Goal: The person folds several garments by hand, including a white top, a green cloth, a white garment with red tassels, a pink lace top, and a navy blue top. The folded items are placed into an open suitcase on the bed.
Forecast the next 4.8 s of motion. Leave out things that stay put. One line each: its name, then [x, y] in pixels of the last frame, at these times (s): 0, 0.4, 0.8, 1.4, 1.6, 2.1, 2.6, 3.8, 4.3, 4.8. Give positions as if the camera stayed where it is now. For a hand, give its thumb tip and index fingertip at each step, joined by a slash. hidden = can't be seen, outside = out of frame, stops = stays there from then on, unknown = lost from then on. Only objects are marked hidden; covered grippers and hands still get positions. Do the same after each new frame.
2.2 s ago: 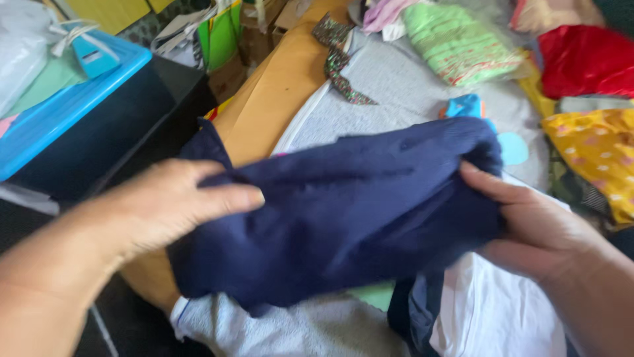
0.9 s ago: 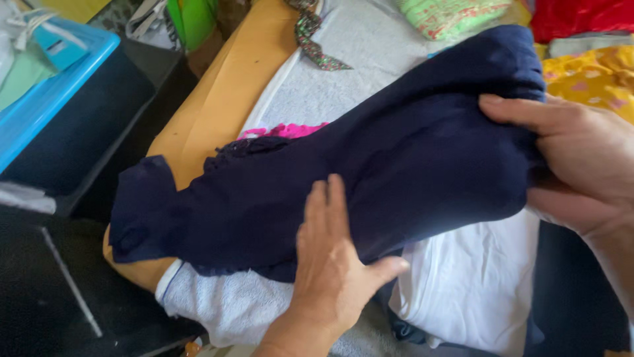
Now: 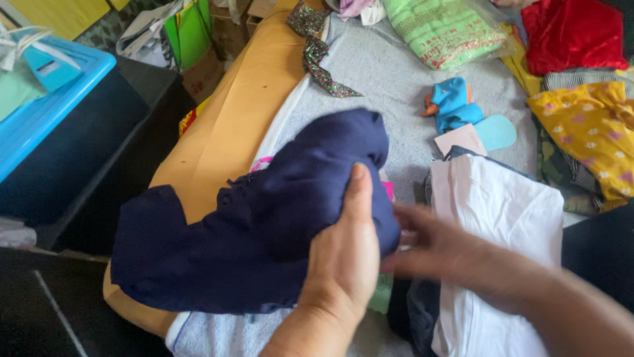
navy blue garment: [297, 208] [348, 151] [305, 161] [378, 164] [392, 155] [347, 150] [364, 125] [344, 164] [330, 198] [320, 190]
left hand: [356, 177]/[354, 237] [436, 93]/[435, 115] [293, 153]/[331, 171] [306, 249]/[289, 270] [342, 266]/[250, 212] [335, 237]/[218, 211] [331, 230]/[267, 203] [252, 155]/[290, 141] [240, 186]/[274, 207] [288, 172]/[281, 165]
right hand: [389, 257]/[378, 211] [361, 214]/[351, 199] [432, 142]/[406, 138] [487, 95]/[462, 98] [494, 83]/[471, 80] [524, 94]/[497, 88] [468, 121]/[435, 115] [456, 158]/[429, 151] [399, 253]/[393, 242] [417, 204]/[379, 217]

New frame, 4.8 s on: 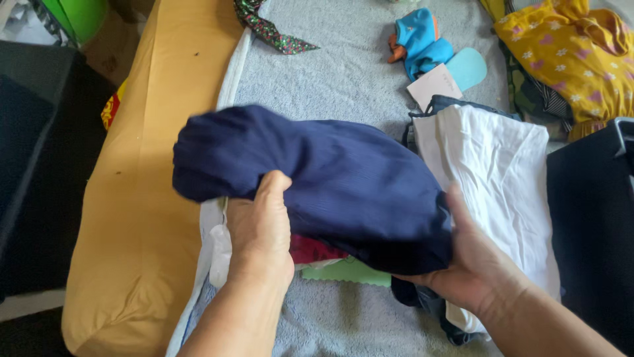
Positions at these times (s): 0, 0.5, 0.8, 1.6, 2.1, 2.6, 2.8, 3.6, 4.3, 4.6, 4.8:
navy blue garment: [322, 188] [341, 207] [334, 211] [428, 159] [459, 214] [446, 215] [451, 212] [425, 212] stops
left hand: [281, 175]/[267, 162] [304, 145]/[310, 143] [312, 155]/[268, 159] [493, 27]/[487, 13] [498, 154]/[463, 139] [491, 145]/[442, 134] [511, 134]/[455, 134] [544, 159]/[566, 99] [491, 157]/[471, 112] [469, 155]/[443, 111] [466, 158]/[442, 113]
right hand: [435, 187]/[389, 202] [355, 308]/[360, 293] [365, 259]/[360, 285] [537, 237]/[483, 213] [563, 300]/[528, 283] [605, 271]/[574, 279] [621, 252]/[550, 256] [536, 289]/[620, 234] [444, 270]/[519, 211] [433, 284]/[487, 217] [431, 290]/[471, 226]

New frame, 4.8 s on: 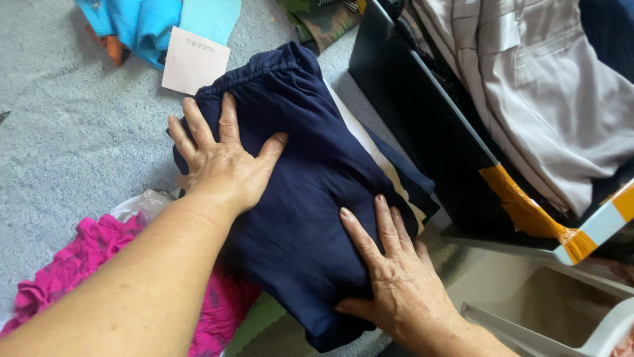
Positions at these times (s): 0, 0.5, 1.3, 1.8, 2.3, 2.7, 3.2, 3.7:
left hand: [286, 139]/[225, 95] [287, 138]/[225, 93] [289, 134]/[225, 86] [384, 152]/[326, 87] outside outside outside outside
right hand: [342, 311]/[341, 209] [336, 298]/[336, 203] [343, 299]/[343, 200] [423, 326]/[454, 233] outside outside outside outside

